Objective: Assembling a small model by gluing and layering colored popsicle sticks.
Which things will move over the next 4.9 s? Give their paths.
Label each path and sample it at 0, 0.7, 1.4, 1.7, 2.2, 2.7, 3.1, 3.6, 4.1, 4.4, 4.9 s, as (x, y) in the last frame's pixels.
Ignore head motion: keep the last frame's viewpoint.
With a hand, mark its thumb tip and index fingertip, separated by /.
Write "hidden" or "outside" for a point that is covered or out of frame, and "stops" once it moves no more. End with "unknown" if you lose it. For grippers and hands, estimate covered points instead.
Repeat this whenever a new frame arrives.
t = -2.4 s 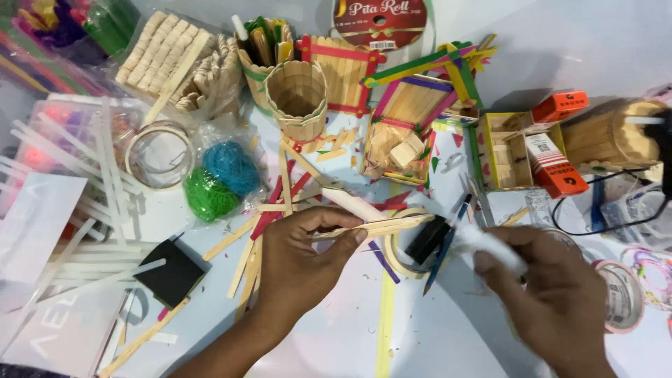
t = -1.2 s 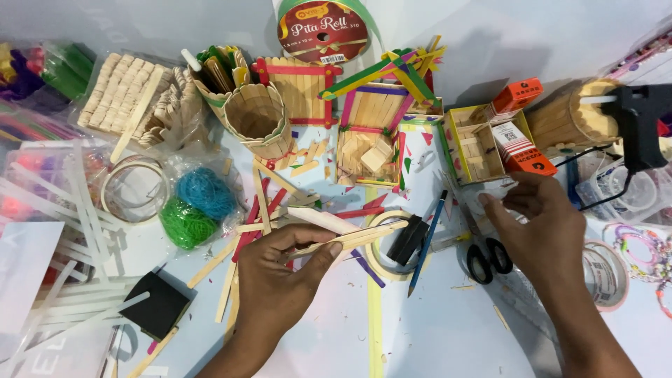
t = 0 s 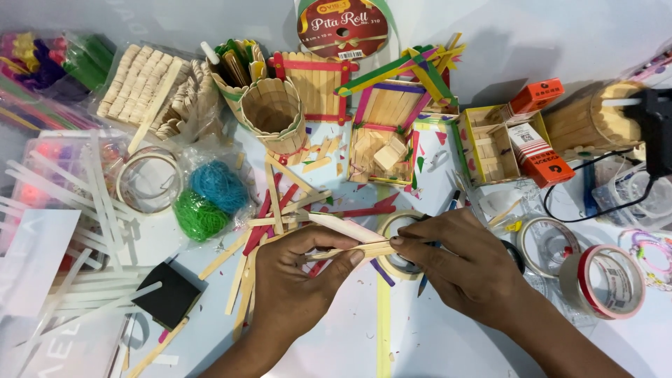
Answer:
popsicle stick airplane model: (370, 249) (370, 249) (369, 249) (369, 249) (369, 250) (373, 247) (384, 249) (387, 248) (378, 242) (384, 239) (393, 230)
left hand: (363, 250)/(359, 245) (361, 249)/(356, 247) (359, 250)/(356, 247) (362, 250)/(356, 247) (359, 250)/(355, 247) (364, 253)/(360, 247) (376, 269)/(368, 258) (366, 256)/(362, 248) (359, 249)/(356, 233) (360, 249)/(349, 217) (357, 244)/(356, 229)
right hand: (415, 256)/(398, 243) (417, 254)/(396, 241) (414, 256)/(397, 242) (415, 257)/(397, 243) (416, 257)/(398, 244) (415, 251)/(415, 221) (426, 255)/(428, 230) (435, 250)/(436, 226) (424, 249)/(431, 215) (434, 240)/(435, 198) (436, 222)/(433, 189)

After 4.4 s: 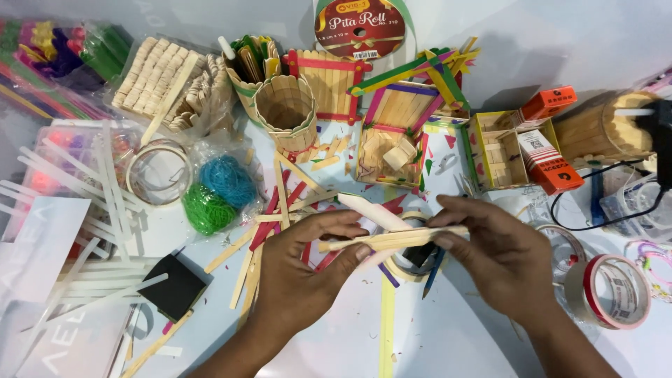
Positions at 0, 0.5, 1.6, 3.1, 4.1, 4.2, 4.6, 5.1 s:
popsicle stick airplane model: (393, 239) (401, 231) (401, 209) (338, 210) (373, 248) (376, 251) (379, 253) (380, 255)
small white glue bottle: (511, 206) (511, 206) (511, 206) (511, 206) (550, 217) (545, 231) (476, 236) (446, 233)
left hand: (369, 249)/(359, 216) (365, 243)/(364, 228) (307, 209)/(313, 184) (343, 225)/(347, 218) (364, 257)/(371, 262) (363, 259)/(372, 263) (377, 259)/(370, 270) (379, 254)/(375, 266)
right hand: (442, 243)/(445, 201) (444, 224)/(442, 192) (450, 210)/(455, 191) (536, 212)/(556, 213) (549, 221)/(573, 204) (533, 244)/(548, 216) (481, 254)/(470, 224) (465, 245)/(449, 222)

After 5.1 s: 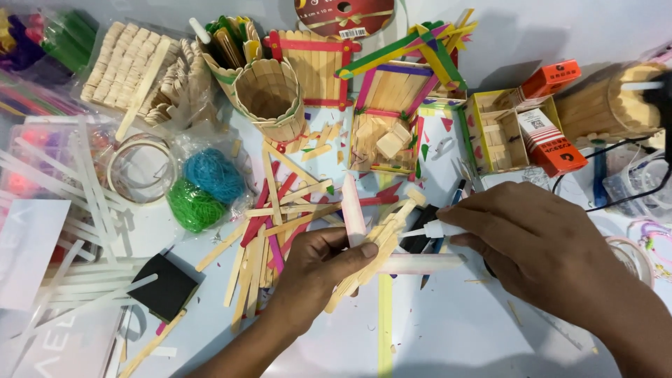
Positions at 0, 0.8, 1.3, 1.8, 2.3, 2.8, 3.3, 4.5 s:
popsicle stick airplane model: (376, 248) (374, 248) (375, 248) (376, 248) (375, 247) (370, 240) (373, 234) (359, 214)
small white glue bottle: (443, 229) (438, 228) (447, 225) (443, 226) (448, 221) (534, 180) (518, 187) (509, 187)
left hand: (375, 247)/(370, 260) (374, 247)/(377, 255) (373, 248)/(371, 257) (373, 248)/(369, 262) (372, 246)/(367, 261) (368, 241)/(354, 259) (374, 244)/(362, 260) (363, 231)/(360, 222)
right hand: (465, 236)/(447, 213) (463, 231)/(439, 213) (464, 232)/(447, 208) (464, 229)/(445, 213) (463, 231)/(448, 208) (526, 190)/(547, 171) (507, 192)/(533, 171) (386, 249)/(387, 234)

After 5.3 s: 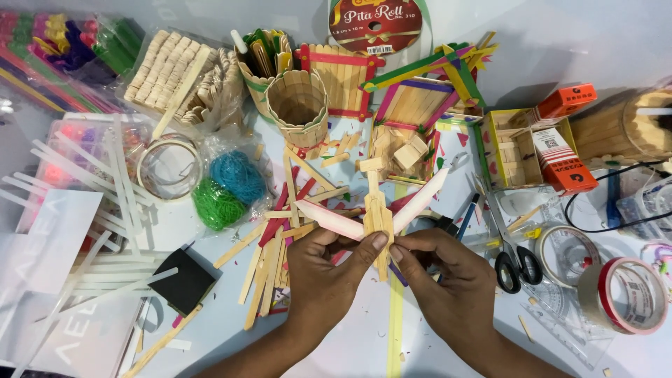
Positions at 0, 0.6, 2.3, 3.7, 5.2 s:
popsicle stick airplane model: (378, 223) (372, 218) (452, 261) (410, 254) (413, 261)
left hand: (384, 237)/(379, 225) (378, 233)/(375, 228) outside (419, 262)/(404, 246) (415, 259)/(413, 240)
right hand: (396, 253)/(396, 240) (385, 268)/(387, 258) (465, 218)/(459, 204) (441, 229)/(438, 205) (431, 248)/(422, 246)

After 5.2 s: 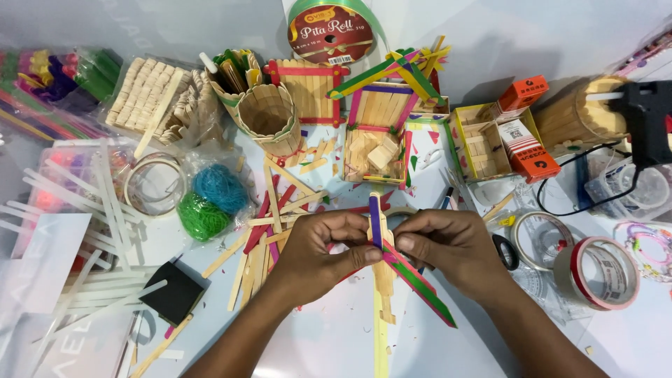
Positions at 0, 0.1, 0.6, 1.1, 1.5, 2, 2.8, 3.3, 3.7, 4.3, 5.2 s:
popsicle stick airplane model: (383, 255) (383, 255) (381, 255) (334, 212) (331, 208) (307, 196) (321, 208) (332, 215) (371, 259) (381, 269) (381, 270)
black-handled scissors: (502, 248) (502, 248) (502, 248) (502, 248) (502, 248) (476, 265) (451, 281) (434, 275) stops
thin metal cutter blade: hidden hidden hidden (454, 239) (454, 239) (448, 240) (431, 274) (428, 230) (406, 254) (405, 258) hidden
left hand: (383, 253)/(382, 235) (381, 255)/(381, 236) (382, 254)/(380, 237) (337, 213)/(325, 207) (335, 208)/(320, 219) (307, 193)/(293, 208) (325, 207)/(305, 220) (336, 218)/(322, 221) (373, 258)/(382, 252) (383, 270)/(386, 267) (387, 273)/(384, 272)
right hand: (400, 242)/(393, 241) (398, 242)/(393, 244) (396, 243)/(389, 244) (451, 198)/(449, 193) (486, 220)/(479, 219) (464, 255)/(445, 236) (440, 284)/(428, 277) (451, 234)/(437, 204) (422, 251)/(402, 228) (417, 262)/(396, 241) (411, 259)/(393, 241)

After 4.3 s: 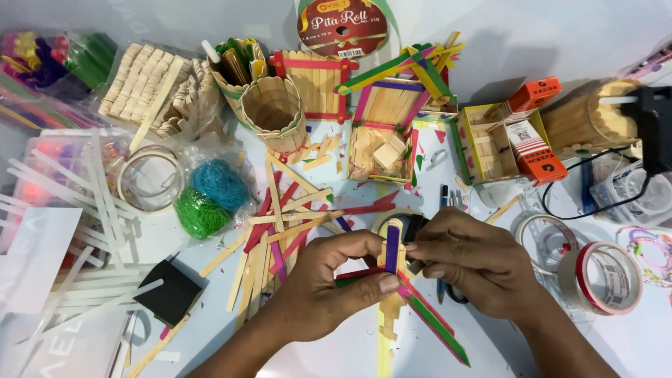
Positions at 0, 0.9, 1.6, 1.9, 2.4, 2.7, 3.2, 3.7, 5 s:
popsicle stick airplane model: (394, 276) (392, 276) (397, 281) (398, 283) (397, 284) (397, 284) (396, 284) (399, 287) (399, 290)
thin metal cutter blade: (422, 267) hidden (418, 276) (419, 279) (420, 283) (419, 283) (416, 282) (420, 286) (421, 289)
left hand: (397, 278)/(399, 274) (401, 281)/(397, 279) (403, 285)/(404, 285) (406, 286)/(398, 296) (405, 290)/(407, 287) (405, 289)/(405, 288) (407, 288)/(403, 294) (407, 295)/(412, 284) (406, 299)/(412, 288)
right hand: (430, 268)/(409, 246) (422, 265)/(404, 245) (426, 271)/(413, 259) (426, 271)/(413, 264) (432, 275)/(414, 265) (434, 272)/(412, 266) (436, 264)/(411, 262) (435, 280)/(415, 267) (444, 281)/(414, 271)

